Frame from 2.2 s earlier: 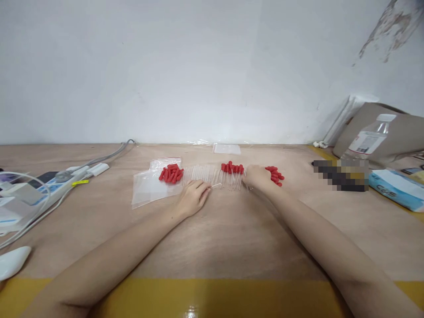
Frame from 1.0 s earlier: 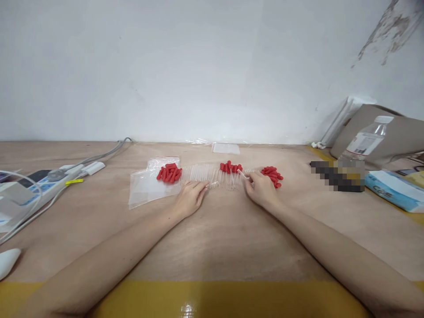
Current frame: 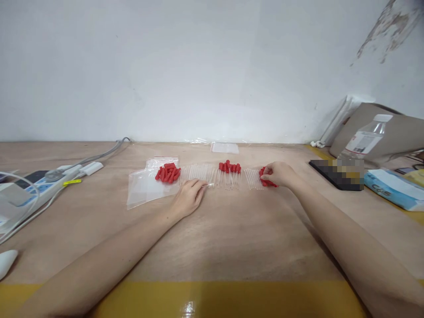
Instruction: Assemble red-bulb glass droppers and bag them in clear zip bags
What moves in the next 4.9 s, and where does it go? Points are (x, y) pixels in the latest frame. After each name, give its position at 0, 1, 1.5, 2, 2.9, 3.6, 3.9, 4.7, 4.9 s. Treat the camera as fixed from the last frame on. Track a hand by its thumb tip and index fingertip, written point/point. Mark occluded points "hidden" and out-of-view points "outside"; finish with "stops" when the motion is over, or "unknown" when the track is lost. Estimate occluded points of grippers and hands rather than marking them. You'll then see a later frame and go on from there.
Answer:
clear glass dropper tube: (209, 185) (211, 186) (213, 189) (214, 191) (213, 193) (247, 173) (238, 172) hidden hidden
red rubber bulb: (263, 171) (224, 187) (224, 188) (222, 191) (223, 193) (251, 156) (242, 158) hidden hidden
left hand: (204, 188)/(209, 186) (208, 189)/(213, 187) (207, 193)/(216, 188) (208, 193)/(217, 190) (211, 195)/(214, 195) (213, 176)/(213, 175) (219, 174)/(214, 173) (199, 180)/(197, 183) (196, 186)/(197, 187)
right hand: (264, 177)/(267, 179) (221, 188)/(218, 187) (222, 191)/(218, 191) (220, 195)/(217, 194) (222, 195)/(219, 196) (246, 158)/(247, 154) (237, 162)/(239, 159) (238, 158)/(239, 159) (261, 174)/(265, 174)

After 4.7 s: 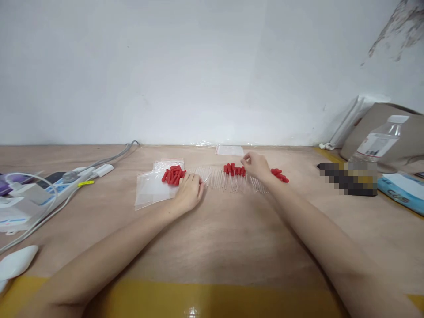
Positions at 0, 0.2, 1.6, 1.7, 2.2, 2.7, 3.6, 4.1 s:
clear glass dropper tube: (205, 179) (207, 185) (213, 187) (213, 187) (214, 187) (214, 187) (217, 191) (220, 194)
red rubber bulb: hidden hidden hidden hidden (271, 172) (259, 171) (229, 192) (229, 194)
left hand: (204, 183)/(202, 185) (201, 188)/(202, 189) (209, 190)/(213, 188) (209, 190)/(213, 188) (209, 190)/(213, 189) (209, 190)/(214, 189) (214, 193)/(216, 192) (217, 196)/(221, 194)
right hand: (243, 161)/(244, 162) (267, 177)/(271, 177) (273, 176)/(276, 186) (275, 175)/(278, 183) (276, 174)/(269, 174) (263, 174)/(255, 170) (229, 194)/(223, 193) (228, 197)/(223, 196)

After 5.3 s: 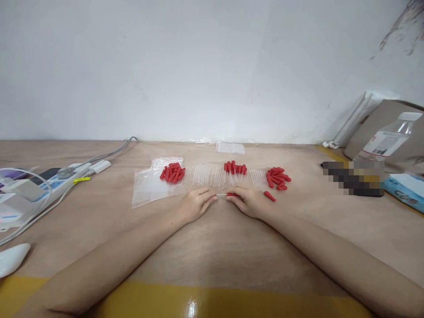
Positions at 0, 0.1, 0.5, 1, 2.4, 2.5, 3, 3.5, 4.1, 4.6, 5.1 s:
clear glass dropper tube: (221, 195) (220, 196) (219, 198) (223, 190) (235, 175) hidden hidden hidden hidden hidden hidden
red rubber bulb: (231, 194) (231, 195) (229, 199) (237, 186) (236, 160) hidden hidden hidden hidden hidden hidden
red rubber bulb: (270, 196) (270, 196) (270, 196) (270, 196) (270, 196) (270, 196) (270, 191) (228, 184) (227, 191) (228, 193) (226, 196)
clear glass dropper tube: hidden hidden hidden hidden hidden (216, 172) (211, 186) (212, 187) (217, 190) (218, 193) (218, 195)
left hand: (215, 198)/(218, 197) (216, 199)/(218, 198) (217, 201)/(219, 200) (216, 196)/(221, 191) (218, 175)/(213, 179) (216, 172)/(210, 180) (206, 191)/(210, 188) (207, 191)/(210, 190) (210, 194)/(216, 191) (209, 195)/(219, 192) (213, 198)/(221, 196)
right hand: (229, 197)/(226, 196) (228, 199)/(225, 199) (225, 201)/(224, 203) (233, 188)/(233, 186) (233, 160)/(232, 161) (245, 164)/(246, 167) (267, 193)/(269, 188) (225, 189)/(226, 183) (223, 193)/(220, 191) (225, 196)/(222, 196) (223, 199)/(222, 198)

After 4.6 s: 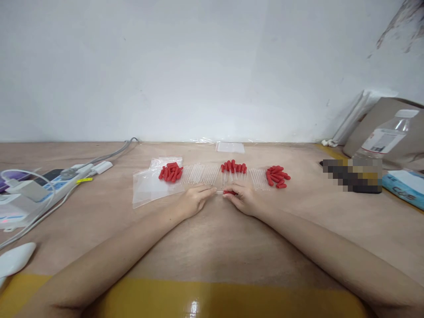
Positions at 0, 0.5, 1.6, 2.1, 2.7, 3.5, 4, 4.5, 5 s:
red rubber bulb: (228, 192) (226, 194) (240, 156) (221, 165) hidden hidden hidden hidden hidden
clear glass dropper tube: (219, 192) (218, 194) (232, 172) (219, 179) hidden hidden hidden hidden hidden
clear glass dropper tube: hidden hidden hidden (205, 177) (211, 188) (216, 187) (220, 189) (221, 193) (220, 197)
red rubber bulb: hidden hidden hidden hidden (274, 176) (230, 188) (231, 190) (231, 193) (230, 197)
left hand: (209, 194)/(219, 191) (214, 197)/(221, 195) (222, 173)/(216, 173) (201, 180)/(199, 184) (205, 192)/(207, 192) (209, 191)/(215, 188) (209, 193)/(219, 189) (210, 195)/(221, 192) (216, 199)/(217, 198)
right hand: (225, 194)/(223, 195) (223, 197)/(222, 197) (234, 157)/(234, 158) (217, 163)/(220, 161) (267, 182)/(277, 186) (229, 191)/(225, 189) (229, 192)/(225, 192) (228, 195)/(226, 196) (228, 199)/(225, 199)

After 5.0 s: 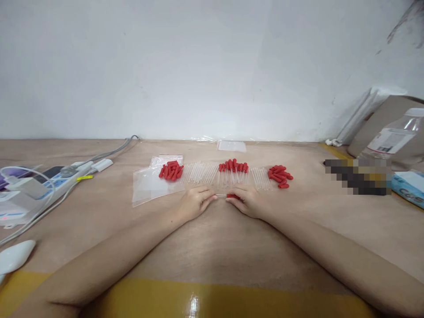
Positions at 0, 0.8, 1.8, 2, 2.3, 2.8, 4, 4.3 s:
clear glass dropper tube: (221, 196) (225, 171) (217, 180) (217, 180) hidden hidden hidden hidden
red rubber bulb: (231, 196) (244, 162) (218, 168) stops
clear glass dropper tube: hidden hidden hidden (203, 173) (213, 183) (214, 185) (221, 192) (220, 193)
red rubber bulb: hidden hidden hidden (275, 167) (277, 159) (233, 188) (231, 192) (230, 193)
left hand: (217, 198)/(218, 197) (205, 178)/(209, 174) (211, 167)/(205, 170) (206, 170)/(205, 172) (207, 187)/(212, 185) (208, 189)/(211, 187) (210, 194)/(222, 191) (213, 195)/(224, 192)
right hand: (229, 199)/(226, 199) (239, 158)/(241, 158) (275, 166)/(276, 162) (278, 169)/(279, 168) (278, 161)/(281, 160) (229, 189)/(227, 185) (227, 195)/(226, 194) (226, 196)/(223, 195)

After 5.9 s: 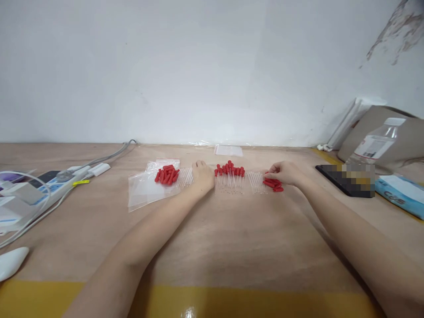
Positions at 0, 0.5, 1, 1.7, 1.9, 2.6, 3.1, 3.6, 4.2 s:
clear glass dropper tube: hidden (209, 186) (213, 188) (218, 194) (219, 196) (218, 197) (247, 175) hidden hidden
red rubber bulb: hidden (276, 171) (228, 190) (228, 194) (229, 196) (226, 197) (248, 159) hidden hidden
left hand: (210, 173)/(207, 173) (202, 191)/(204, 192) (200, 193)/(211, 187) (206, 197)/(219, 194) (206, 197)/(219, 194) (211, 199)/(219, 196) (209, 184)/(208, 182) (213, 173)/(206, 175) (205, 193)/(212, 191)
right hand: (267, 176)/(271, 177) (271, 173)/(272, 175) (228, 193)/(223, 192) (228, 196)/(224, 197) (227, 198)/(223, 200) (223, 200)/(219, 200) (243, 156)/(241, 157) (251, 163)/(253, 165) (267, 177)/(267, 178)

